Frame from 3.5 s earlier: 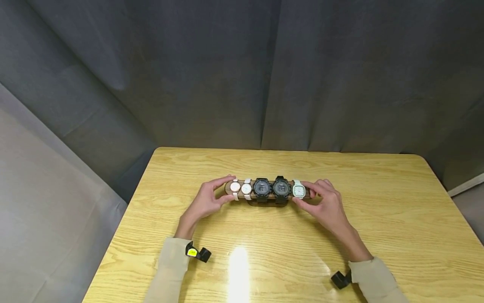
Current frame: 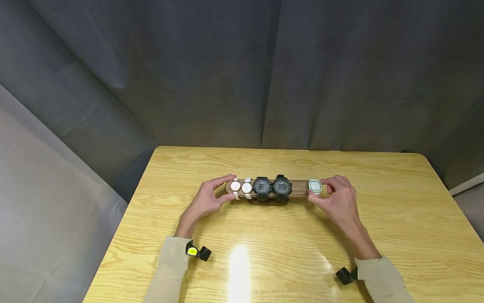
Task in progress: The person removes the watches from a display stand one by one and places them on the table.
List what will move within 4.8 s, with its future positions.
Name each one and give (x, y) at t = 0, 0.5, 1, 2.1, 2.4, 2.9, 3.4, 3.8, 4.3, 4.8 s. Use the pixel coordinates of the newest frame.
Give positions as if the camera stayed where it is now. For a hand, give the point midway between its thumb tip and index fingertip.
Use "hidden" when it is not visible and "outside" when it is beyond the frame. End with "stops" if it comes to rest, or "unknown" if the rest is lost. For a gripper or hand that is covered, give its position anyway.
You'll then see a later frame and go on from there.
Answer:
pale mint digital watch: (315, 187) (317, 187) (320, 186) (325, 183) (326, 184) (327, 183) (329, 183) (332, 183) (332, 185) (330, 187)
right hand: (320, 189) (322, 188) (324, 186) (330, 185) (331, 186) (332, 185) (334, 185) stops

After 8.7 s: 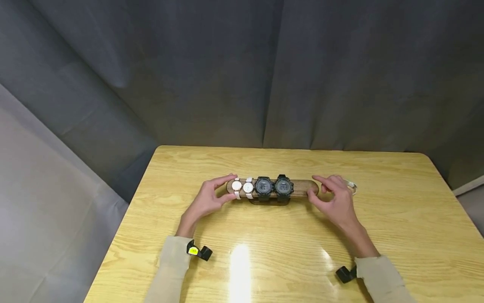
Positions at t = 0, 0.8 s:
right hand: (316, 184) (305, 188)

